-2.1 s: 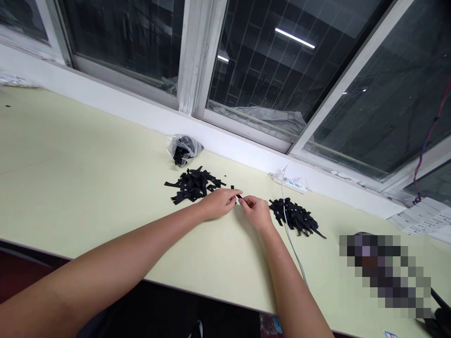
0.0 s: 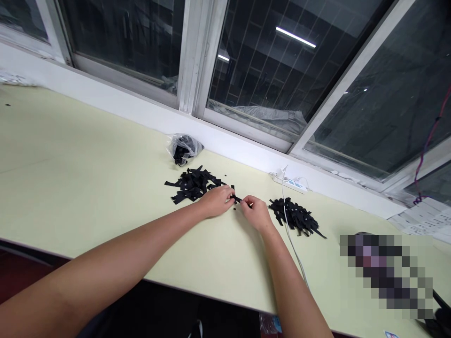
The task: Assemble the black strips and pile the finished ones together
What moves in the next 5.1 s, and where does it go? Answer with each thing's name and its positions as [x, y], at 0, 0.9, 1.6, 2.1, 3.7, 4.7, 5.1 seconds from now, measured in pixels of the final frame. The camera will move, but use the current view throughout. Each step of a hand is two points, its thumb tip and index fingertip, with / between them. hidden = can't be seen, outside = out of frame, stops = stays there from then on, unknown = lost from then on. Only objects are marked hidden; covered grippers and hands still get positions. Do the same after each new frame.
right hand: [244, 202]/[242, 207] [245, 199]/[243, 200] [240, 200]/[237, 200] [240, 201]/[237, 202] [249, 196]/[246, 199] [245, 197]/[242, 201] [243, 195]/[241, 198]

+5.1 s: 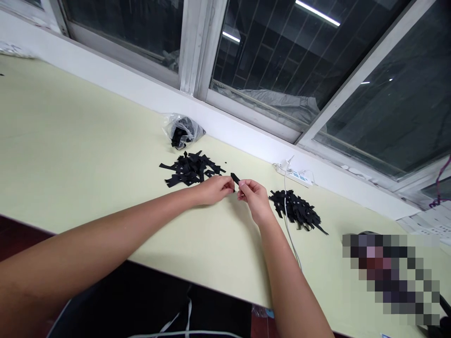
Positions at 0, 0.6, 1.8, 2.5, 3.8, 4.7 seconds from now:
left hand: [231, 192]/[232, 193] [234, 188]/[234, 183] [236, 186]/[236, 185] [233, 187]/[235, 186] [232, 185]/[238, 184] [226, 183]/[233, 183]
right hand: [239, 182]/[238, 186] [232, 185]/[232, 189] [234, 185]/[233, 188] [234, 185]/[233, 189] [238, 184]/[238, 188] [298, 205]/[297, 202]

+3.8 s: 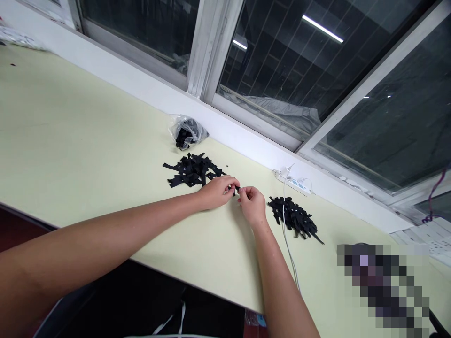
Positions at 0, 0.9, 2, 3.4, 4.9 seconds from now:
left hand: [233, 189]/[240, 188] [228, 186]/[234, 186] [220, 173]/[220, 173] [225, 174]/[231, 177] [229, 191]/[232, 195]
right hand: [240, 189]/[239, 192] [296, 212]/[295, 209] [253, 195]/[252, 193] [244, 186]/[243, 188] [235, 193]/[233, 188]

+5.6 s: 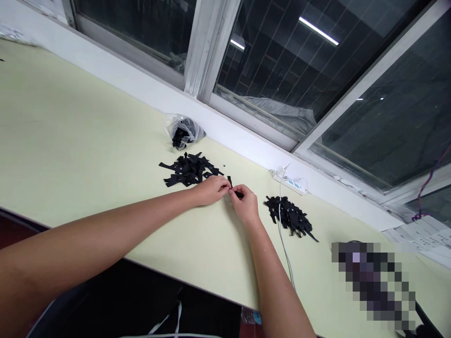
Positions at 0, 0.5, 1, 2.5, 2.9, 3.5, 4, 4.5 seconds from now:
black fabric strip: [238, 194] [238, 193] [241, 192] [235, 191] [230, 188] [234, 190] [236, 188] [232, 186]
left hand: [229, 189]/[230, 193] [230, 187]/[232, 190] [230, 199]/[232, 202] [230, 192]/[231, 192] [230, 192]/[231, 188] [234, 193]/[233, 190] stops
right hand: [231, 191]/[231, 192] [240, 194]/[236, 194] [244, 193]/[241, 194] [232, 191]/[232, 191] [232, 190]/[231, 192] [232, 191]/[233, 192] stops

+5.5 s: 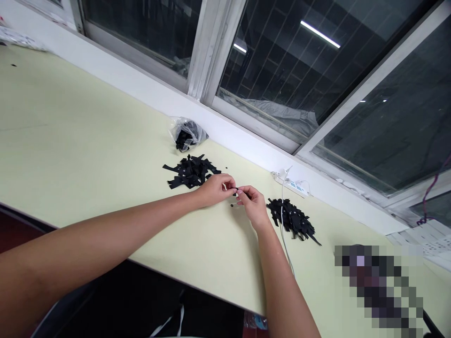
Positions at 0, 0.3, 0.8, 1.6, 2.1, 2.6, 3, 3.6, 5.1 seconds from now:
left hand: [235, 190]/[234, 191] [235, 190]/[235, 189] [237, 188]/[237, 188] [235, 185]/[232, 184] [232, 184]/[231, 184] [230, 183]/[229, 183] [234, 188]/[234, 188] [235, 189]/[239, 190] [238, 193]/[238, 192]
right hand: [238, 190]/[237, 191] [237, 191]/[237, 191] [237, 191]/[237, 191] [237, 193]/[236, 194] [235, 205]/[232, 206] [236, 206]/[234, 208] [246, 191]/[247, 191] [243, 188]/[248, 188] [237, 192]/[238, 190]

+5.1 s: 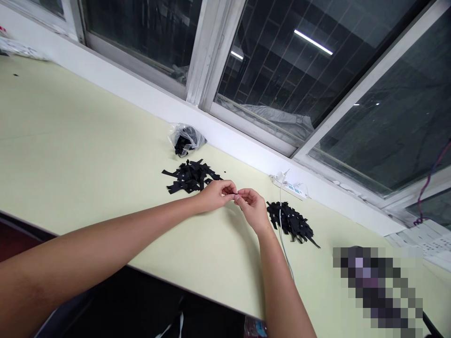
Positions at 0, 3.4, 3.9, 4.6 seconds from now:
black fabric strip: hidden [255, 193] [252, 192] [238, 196]
right hand: [235, 196]/[237, 194] [260, 194]/[257, 194] [252, 193]/[250, 191] [238, 197]/[235, 196]

